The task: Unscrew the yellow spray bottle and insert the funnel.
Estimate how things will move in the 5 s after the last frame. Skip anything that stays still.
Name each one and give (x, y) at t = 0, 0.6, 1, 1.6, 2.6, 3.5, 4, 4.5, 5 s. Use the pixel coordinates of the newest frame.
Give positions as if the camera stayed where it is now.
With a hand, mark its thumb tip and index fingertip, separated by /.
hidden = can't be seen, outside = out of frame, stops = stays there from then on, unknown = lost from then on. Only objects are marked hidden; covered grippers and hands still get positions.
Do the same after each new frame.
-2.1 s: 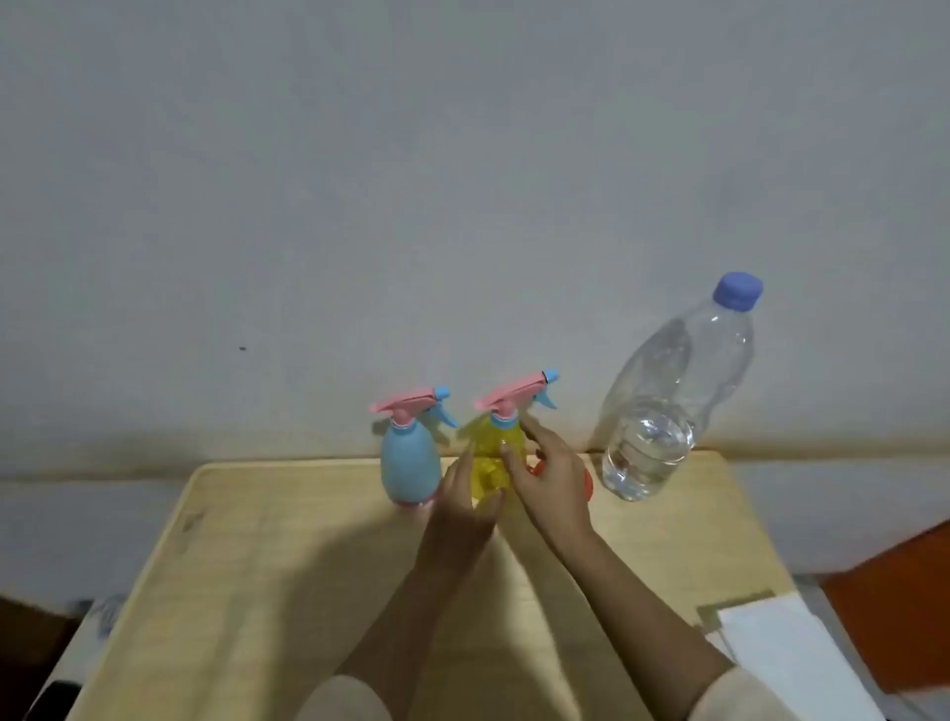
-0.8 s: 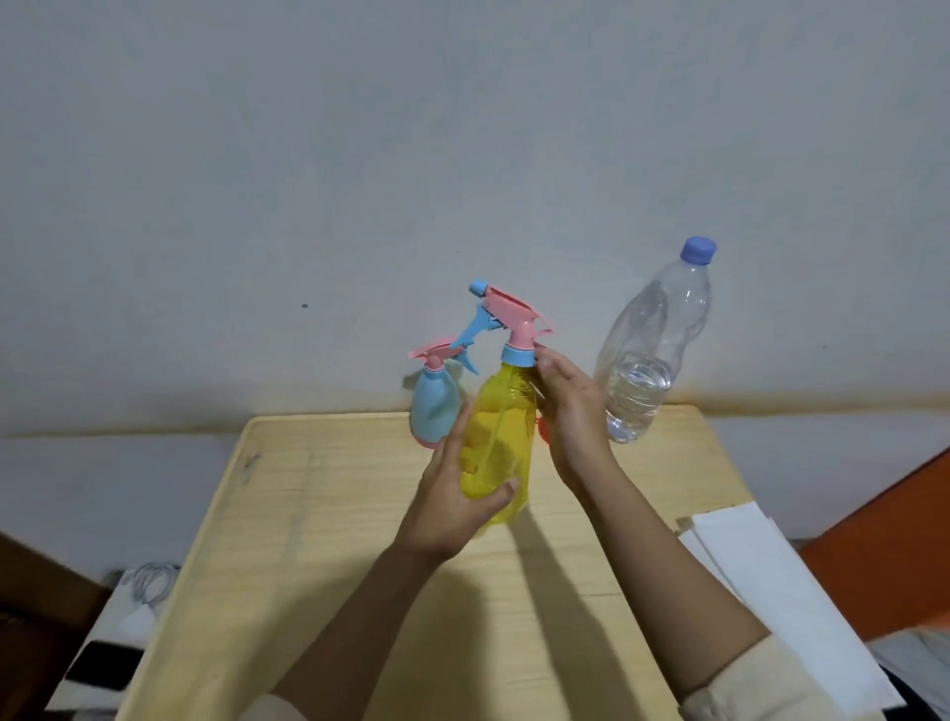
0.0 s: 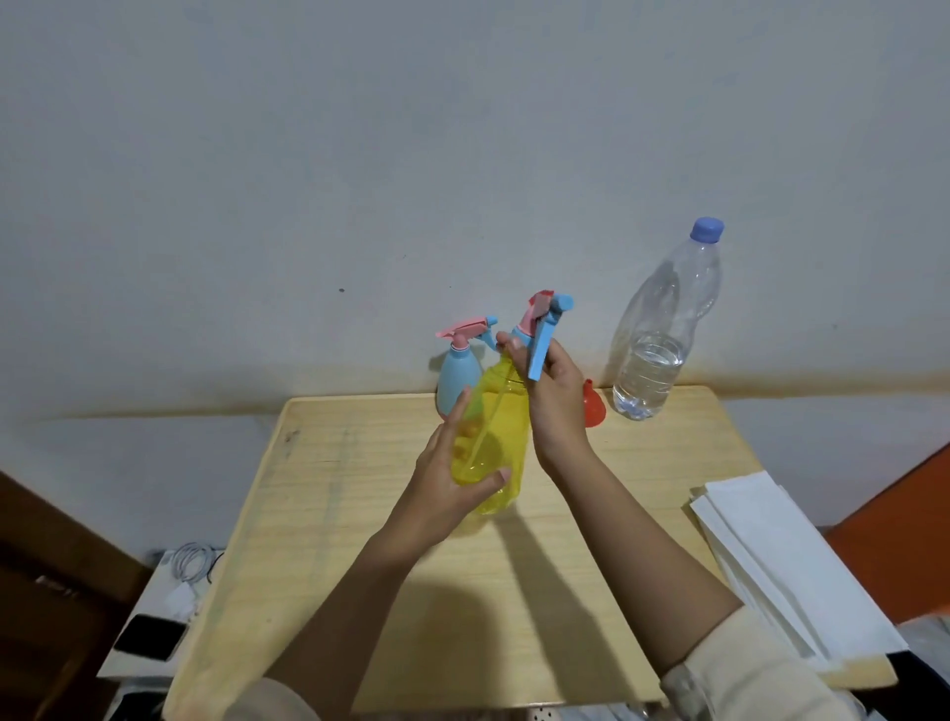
yellow spray bottle body: (493, 433) (435, 458) (459, 466) (454, 458) (466, 461) (470, 470) (469, 473) stops
pink and blue spray nozzle with dip tube: (542, 317) (575, 324) (527, 487) (514, 475) (522, 479) stops
red plastic funnel: (592, 406) (592, 406) (592, 406) (592, 406) (573, 396) (542, 392) (495, 398) (462, 402) (448, 406)
left hand: (510, 469)/(469, 385) (454, 477)/(408, 418) (486, 494)/(438, 438) (476, 480)/(431, 427) (487, 481)/(438, 435) (491, 494)/(471, 448) (487, 502)/(451, 444) (479, 494)/(441, 448) (479, 488)/(441, 455)
right hand: (512, 336)/(505, 331) (562, 343)/(556, 337) (540, 502)/(549, 498) (517, 486)/(540, 461) (550, 409)/(584, 387) (511, 421)/(539, 376) (467, 410)/(486, 345) (435, 420)/(442, 363) (422, 418)/(431, 369)

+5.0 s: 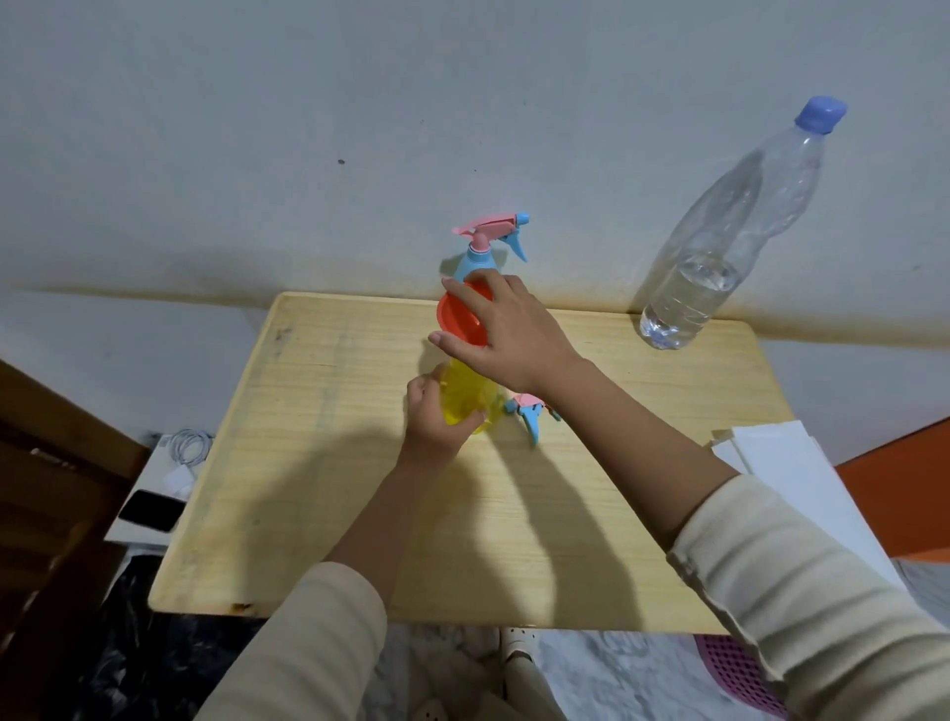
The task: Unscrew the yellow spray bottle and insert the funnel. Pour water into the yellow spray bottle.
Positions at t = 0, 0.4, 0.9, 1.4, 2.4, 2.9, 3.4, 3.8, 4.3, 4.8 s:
large clear water bottle: (733, 235) (733, 235) (733, 235) (752, 240) (791, 424) (797, 434) (791, 430) (798, 433) (797, 432) (787, 429)
blue bottle cap: (821, 114) (821, 114) (821, 114) (842, 133) outside outside outside outside outside outside
left hand: (489, 411)/(448, 371) (493, 440)/(450, 413) (763, 222)/(706, 177) (810, 229)/(744, 178) (891, 447)/(824, 338) outside outside outside outside outside
right hand: (433, 328)/(447, 271) (508, 320)/(521, 280) (701, 285)/(764, 255) (706, 280)/(746, 258) (734, 460)/(821, 415) (786, 410)/(889, 339) (779, 408)/(884, 339) (793, 417)/(886, 339) (783, 413)/(887, 336) (768, 408)/(888, 336)

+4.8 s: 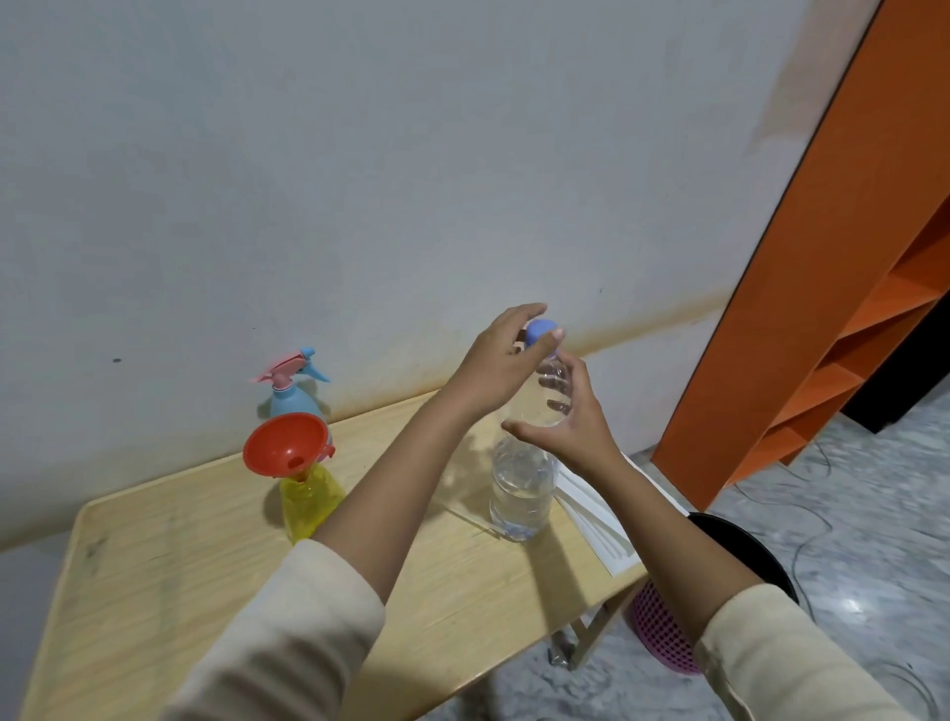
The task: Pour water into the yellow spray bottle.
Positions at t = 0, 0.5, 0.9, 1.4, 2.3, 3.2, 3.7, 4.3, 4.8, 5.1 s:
large clear water bottle: (530, 431) (532, 428) (536, 428) (535, 422) (467, 436) (485, 448) (483, 441) (485, 439) (487, 451) (482, 461)
blue bottle cap: (542, 333) (484, 319) (430, 569) (423, 559) stops
left hand: (563, 329)/(550, 309) (510, 311)/(486, 303) (446, 579)/(431, 560) (530, 423)/(487, 382) (410, 395)/(331, 387) (388, 433)/(338, 439) (382, 434)/(340, 443) (384, 434)/(345, 442) (387, 437)/(344, 444) (391, 424)/(335, 419)
right hand: (502, 424)/(543, 352) (497, 427)/(543, 354) (507, 436)/(553, 357) (513, 509)/(541, 420) (475, 478)/(451, 385) (493, 484)/(452, 401) (492, 479)/(447, 397) (491, 477)/(447, 396) (492, 486)/(451, 404) (482, 501)/(456, 410)

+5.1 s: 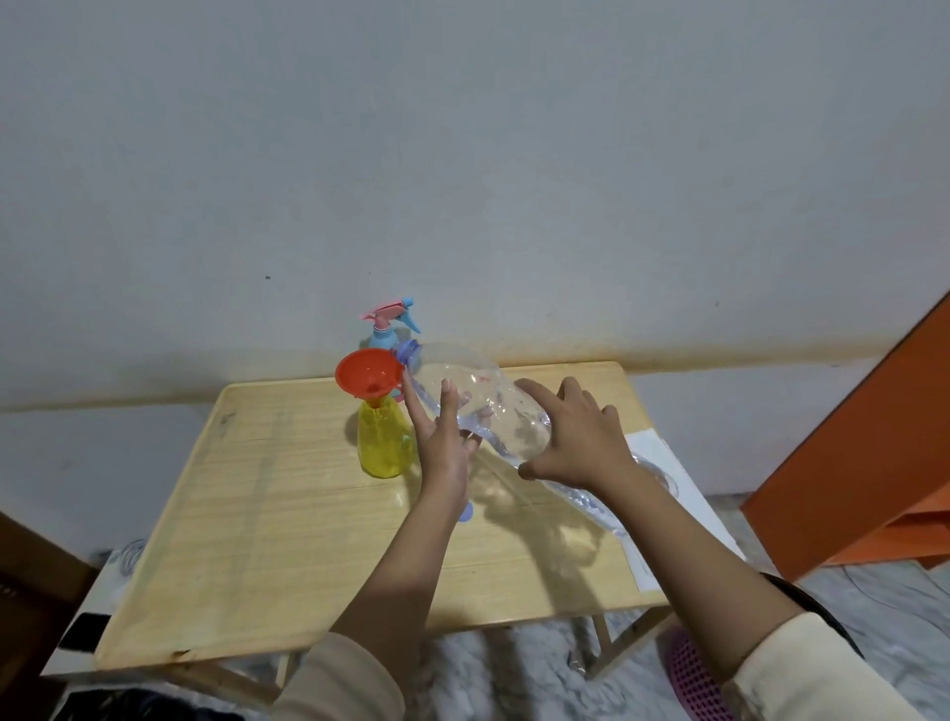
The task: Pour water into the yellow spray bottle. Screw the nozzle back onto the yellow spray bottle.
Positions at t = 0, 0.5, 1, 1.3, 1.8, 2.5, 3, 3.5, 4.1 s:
yellow spray bottle body: (384, 439) (384, 439) (384, 439) (384, 439) (384, 439) (384, 439) (382, 440) (365, 437) (366, 438)
red plastic funnel: (368, 375) (368, 375) (368, 375) (368, 375) (368, 375) (368, 375) (368, 372) (469, 387) (483, 424)
large clear water bottle: (522, 427) (576, 387) (595, 390) (598, 392) (597, 394) (582, 387) stops
left hand: (453, 374)/(409, 359) (588, 352)/(545, 291) (627, 377)/(592, 310) (620, 382)/(595, 317) (611, 385)/(589, 320) (380, 452)/(354, 437) (380, 428)/(375, 398) (364, 433)/(357, 406) (363, 434)/(354, 405)
right hand: (518, 468)/(516, 379) (544, 440)/(595, 366) (556, 440)/(601, 383) (561, 447)/(598, 392) (562, 449)/(604, 398) (394, 435)/(447, 394) (338, 389)/(395, 345) (441, 405)/(498, 364) (462, 431)/(516, 403)

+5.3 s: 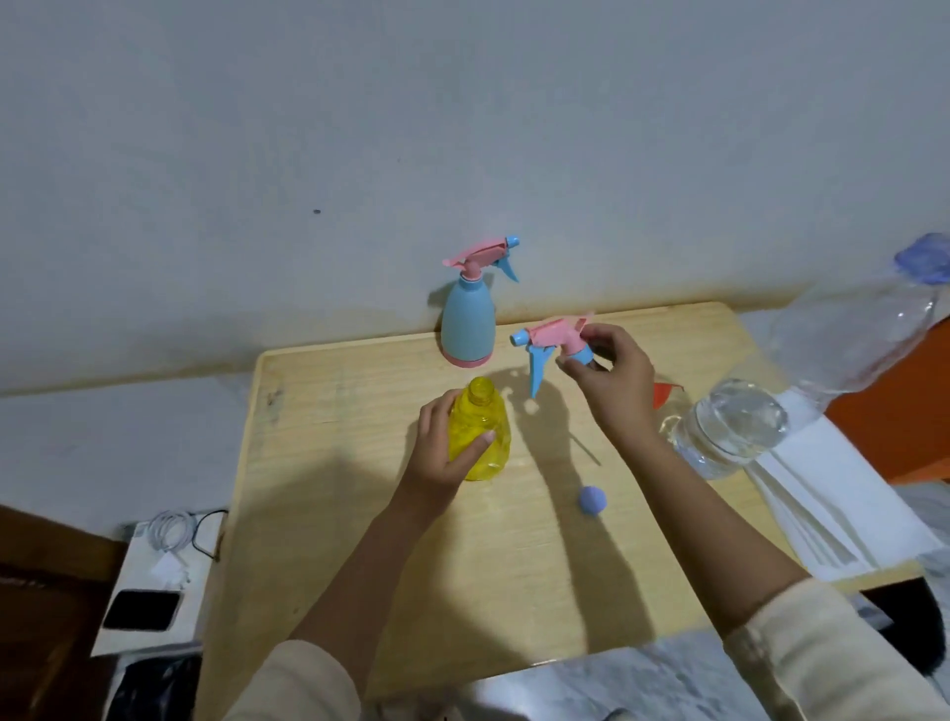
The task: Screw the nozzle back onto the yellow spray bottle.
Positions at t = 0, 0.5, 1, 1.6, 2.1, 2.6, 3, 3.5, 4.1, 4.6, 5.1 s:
yellow spray bottle body: (479, 430) (479, 430) (482, 437) (499, 415) (538, 373) (526, 361) (520, 357) (528, 356) (522, 364) (504, 426) (523, 580)
pink and blue spray nozzle with dip tube: (554, 337) (563, 193) (479, 366) (527, 326) (574, 221) (585, 204) (556, 177) (567, 179) (493, 217) (488, 272) (503, 423)
left hand: (489, 433)/(470, 391) (490, 430)/(468, 391) (492, 436)/(471, 396) (522, 446)/(475, 360) (571, 411)/(520, 307) (560, 392)/(495, 287) (552, 384)/(481, 272) (561, 390)/(486, 272) (582, 422)/(469, 317) (546, 491)/(478, 371) (584, 656)/(506, 526)
right hand: (564, 359)/(578, 331) (538, 239)/(573, 203) (478, 393)/(492, 365) (519, 357)/(516, 333) (556, 261)/(549, 253) (531, 254)/(544, 234) (523, 242)/(512, 227) (527, 236)/(534, 251) (481, 259)/(519, 251) (478, 322)/(482, 328) (468, 466)/(449, 435)

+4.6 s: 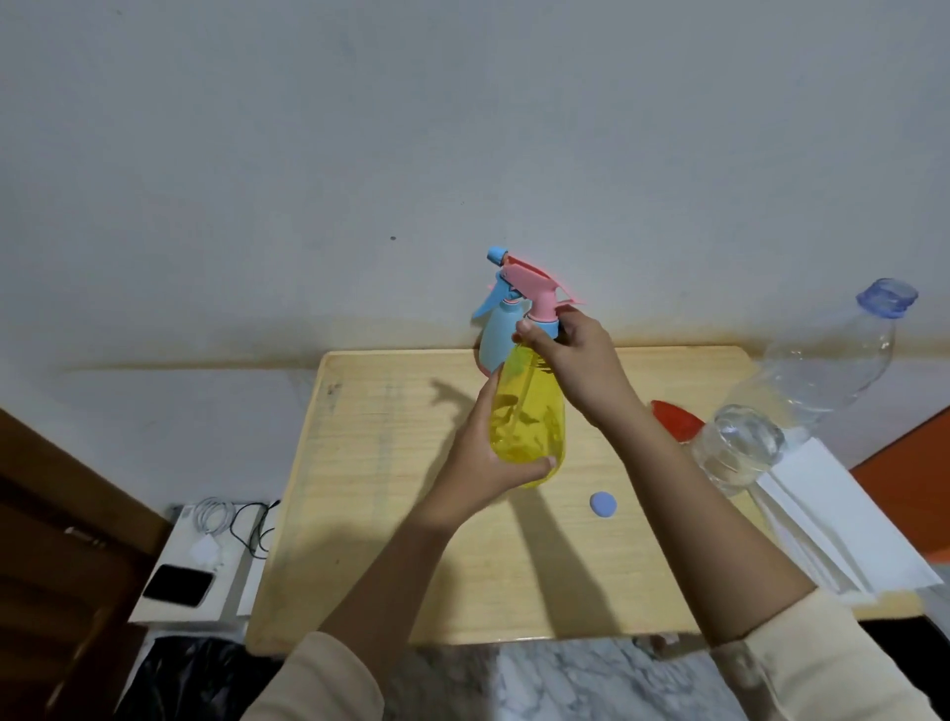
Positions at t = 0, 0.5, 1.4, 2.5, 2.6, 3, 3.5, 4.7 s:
yellow spray bottle body: (528, 412) (539, 542) (525, 680) outside outside (504, 558) (580, 384) (580, 322)
pink and blue spray nozzle with dip tube: (527, 284) (531, 397) (499, 512) (430, 529) (430, 528) (519, 420) (607, 307) (612, 275)
left hand: (559, 462)/(511, 365) (579, 593)/(524, 490) (387, 621)/(366, 638) (350, 614)/(329, 622) (353, 609)/(333, 612) (458, 555)/(470, 513) (599, 409)/(575, 362) (529, 362)/(498, 343)
right hand: (516, 320)/(518, 327) (500, 424)/(487, 400) (486, 539)/(480, 533) (420, 544)/(419, 548) (420, 545)/(410, 542) (494, 441)/(498, 430) (581, 332)/(606, 299) (574, 322)/(580, 315)

